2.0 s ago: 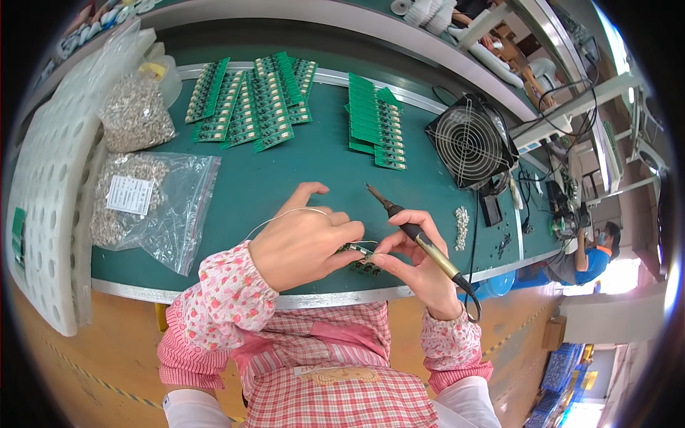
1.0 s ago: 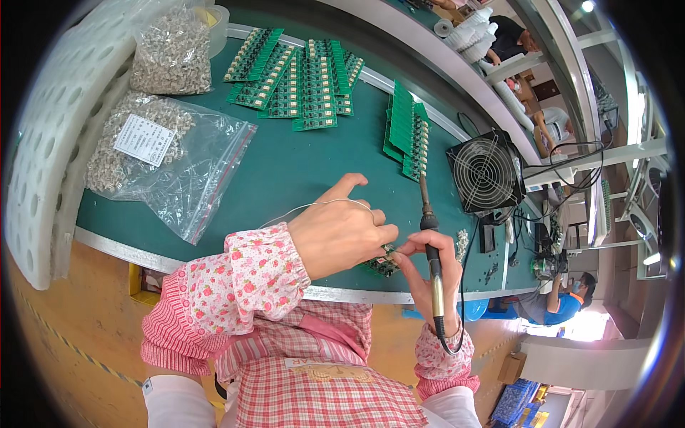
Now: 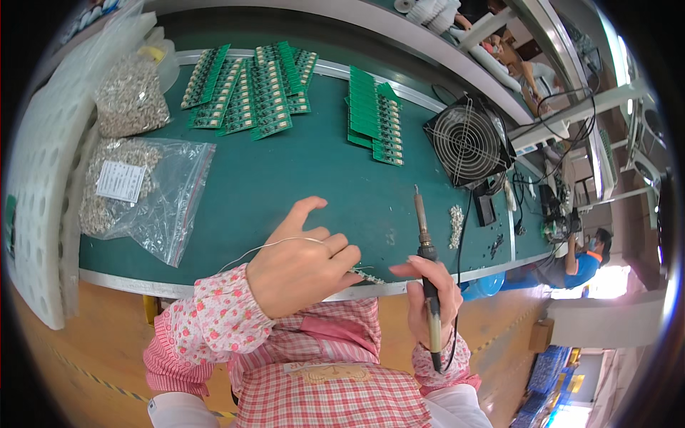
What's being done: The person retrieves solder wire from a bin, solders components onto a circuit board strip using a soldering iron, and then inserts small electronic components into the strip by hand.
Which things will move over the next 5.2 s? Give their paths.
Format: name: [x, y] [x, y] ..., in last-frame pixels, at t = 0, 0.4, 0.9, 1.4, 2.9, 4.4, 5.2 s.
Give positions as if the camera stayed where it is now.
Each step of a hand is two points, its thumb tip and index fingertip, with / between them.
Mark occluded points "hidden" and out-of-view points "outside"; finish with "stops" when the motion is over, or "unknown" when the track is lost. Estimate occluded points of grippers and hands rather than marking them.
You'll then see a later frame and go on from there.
soldering iron: [429, 280] [439, 318] [433, 319] [434, 305] [403, 270] [411, 316] [408, 305]
thin solder wire: [289, 239] [279, 253] [275, 260] [272, 292] [267, 220] [247, 259] [246, 281]
green circuit board strip: [353, 272] [341, 270] [335, 266] [326, 269] [330, 257] [330, 267] [323, 268]
left hand: [350, 276]/[341, 261] [344, 279]/[340, 266] [335, 283]/[337, 267] [327, 293]/[330, 276] [325, 266]/[335, 237] [306, 281]/[329, 250] [298, 287]/[321, 262]
right hand: [405, 281]/[415, 258] [433, 319]/[439, 307] [423, 320]/[430, 308] [427, 298]/[427, 296] [370, 275]/[391, 252] [401, 317]/[408, 302] [394, 302]/[402, 294]

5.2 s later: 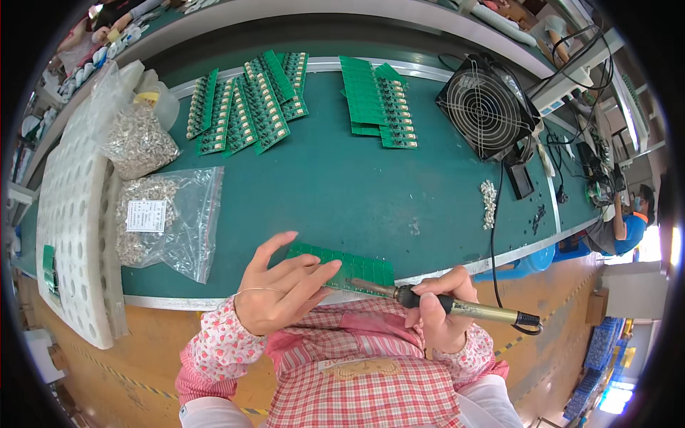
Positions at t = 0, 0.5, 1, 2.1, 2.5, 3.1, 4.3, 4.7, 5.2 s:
soldering iron: [430, 302] [422, 304] [443, 296] [428, 271] [425, 277] [427, 276] [449, 261] [437, 281] [428, 291]
thin solder wire: [268, 289] [268, 291] [268, 290] [241, 236] [241, 245] [244, 242] [262, 247] [265, 281] [276, 308]
green circuit board strip: [342, 269] [341, 269] [343, 271] [341, 258] [342, 263] [342, 260] [371, 250] [370, 260] [371, 263]
left hand: [322, 289]/[336, 263] [317, 287]/[335, 261] [320, 289]/[335, 263] [298, 260]/[295, 222] [304, 269]/[301, 231] [302, 262]/[300, 228] [308, 256]/[315, 239] [309, 273]/[331, 264] [313, 291]/[335, 275]
right hand: [414, 299]/[423, 289] [400, 301]/[411, 293] [422, 292]/[428, 278] [398, 275]/[414, 257] [396, 282]/[411, 264] [395, 280]/[411, 260] [427, 258]/[439, 240] [418, 277]/[426, 264] [413, 288]/[414, 276]

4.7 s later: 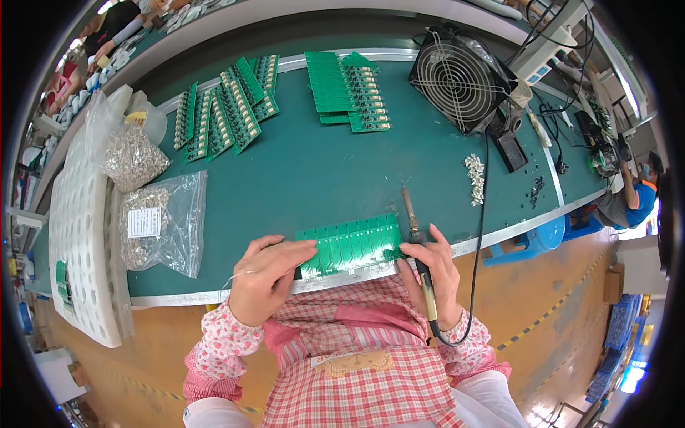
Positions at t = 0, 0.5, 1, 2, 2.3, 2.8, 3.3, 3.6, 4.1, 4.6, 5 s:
soldering iron: [422, 263] [415, 275] [424, 281] [472, 281] [468, 281] [468, 283] [465, 282] [462, 282] [466, 284] [461, 284] [470, 281]
thin solder wire: [248, 272] [261, 298] [285, 318] [330, 286] [332, 289] [335, 291] [319, 282] [326, 282] [323, 280] [327, 277] [318, 281]
left hand: [291, 263]/[309, 252] [297, 281]/[315, 263] [336, 298]/[331, 295] [372, 281]/[368, 287] [374, 284]/[370, 289] [373, 284]/[373, 287] [366, 285]/[360, 288] [368, 284]/[363, 287] [365, 283]/[358, 290] [372, 282]/[365, 283] [365, 286]/[355, 290]
right hand: [403, 261]/[406, 246] [401, 273]/[396, 259] [400, 292]/[400, 273] [474, 279]/[467, 271] [467, 281]/[459, 275] [462, 286]/[456, 277] [463, 280]/[457, 277] [457, 281]/[452, 278] [463, 283]/[456, 277] [462, 283]/[453, 279] [474, 279]/[466, 275]

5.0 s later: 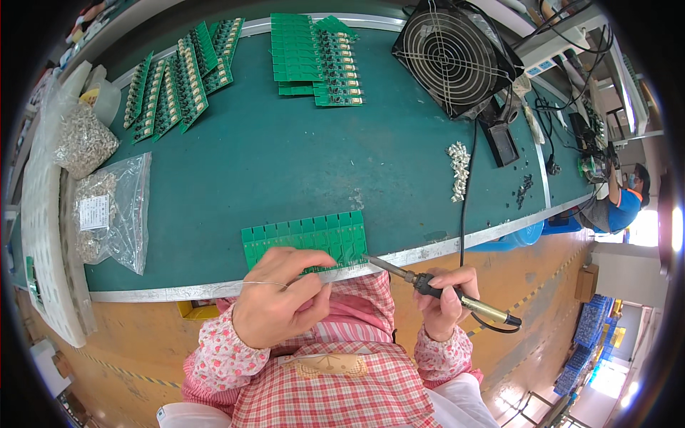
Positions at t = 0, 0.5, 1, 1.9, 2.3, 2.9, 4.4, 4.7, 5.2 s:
soldering iron: [443, 290] [428, 293] [419, 293] [415, 298] [416, 298] [406, 298] [396, 300] stops
thin solder wire: [268, 282] [266, 278] [260, 278] [260, 281] [253, 277] [253, 277] [235, 282] [241, 281] [242, 281]
left hand: [322, 290]/[309, 295] [319, 284]/[310, 288] [311, 288]/[302, 289] [312, 286]/[300, 292] [307, 289]/[294, 294] [307, 287]/[294, 290] [287, 294]/[277, 296] [292, 293]/[281, 295] [293, 292]/[283, 293]
right hand: [448, 289]/[439, 282] [429, 291]/[421, 282] [417, 293]/[409, 284] [410, 299]/[404, 290] [416, 296]/[408, 287] [399, 293]/[394, 288] [393, 301]/[386, 291] stops

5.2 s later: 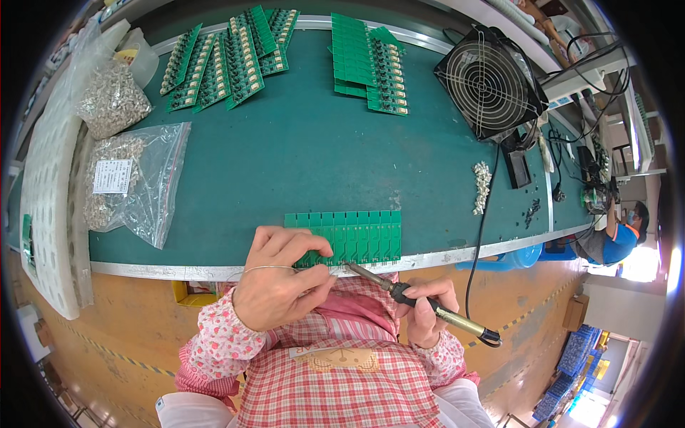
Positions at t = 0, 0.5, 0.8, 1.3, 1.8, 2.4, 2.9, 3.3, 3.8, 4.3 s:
soldering iron: [421, 301] [430, 299] [415, 301] [412, 300] [412, 301] [408, 301] [402, 300] [409, 298] [394, 298] [392, 301]
thin solder wire: [272, 266] [266, 264] [264, 263] [266, 263] [268, 265] [254, 263] [252, 262] [243, 263] [245, 265] [249, 265]
left hand: [323, 283]/[314, 283] [315, 281]/[308, 281] [314, 280]/[306, 279] [314, 278]/[304, 280] [317, 278]/[305, 281] [306, 277]/[293, 276] [303, 272]/[293, 273] [290, 278]/[278, 278] [293, 278]/[284, 277] [294, 276]/[289, 273]
right hand: [417, 299]/[412, 290] [427, 298]/[421, 286] [411, 299]/[405, 288] [407, 299]/[400, 289] [407, 298]/[400, 290] [403, 299]/[396, 291] [394, 296]/[390, 289] [403, 295]/[399, 287] [388, 296]/[383, 288] [385, 298]/[381, 291]

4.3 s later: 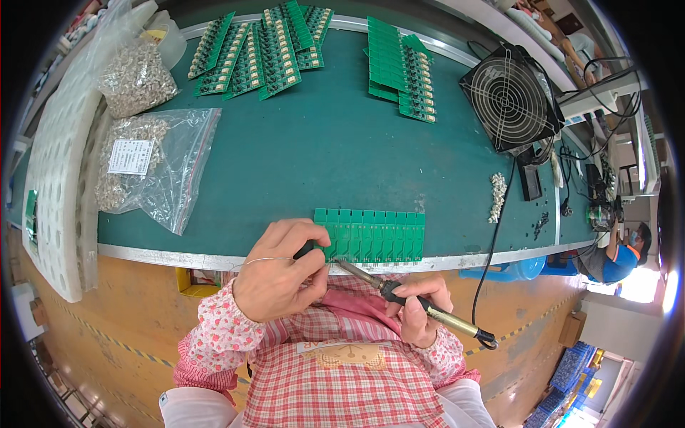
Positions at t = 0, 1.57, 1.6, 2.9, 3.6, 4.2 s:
soldering iron: [412, 300] [433, 294] [442, 289] [448, 225] [450, 244] [450, 213]
thin solder wire: [272, 258] [252, 256] [249, 256] [162, 236] [225, 208] [285, 186]
green circuit board strip: [369, 235] [369, 235] [369, 235] [369, 235] [402, 204] [393, 212]
left hand: [316, 271]/[312, 267] [302, 270]/[289, 273] [297, 268]/[282, 272] [222, 238]/[208, 238] [401, 258]/[402, 249] [303, 214]/[328, 199]
right hand: [406, 297]/[402, 290] [418, 292]/[414, 281] [429, 287]/[426, 276] [414, 249]/[440, 213] [421, 263]/[435, 254] [427, 242]/[441, 206]

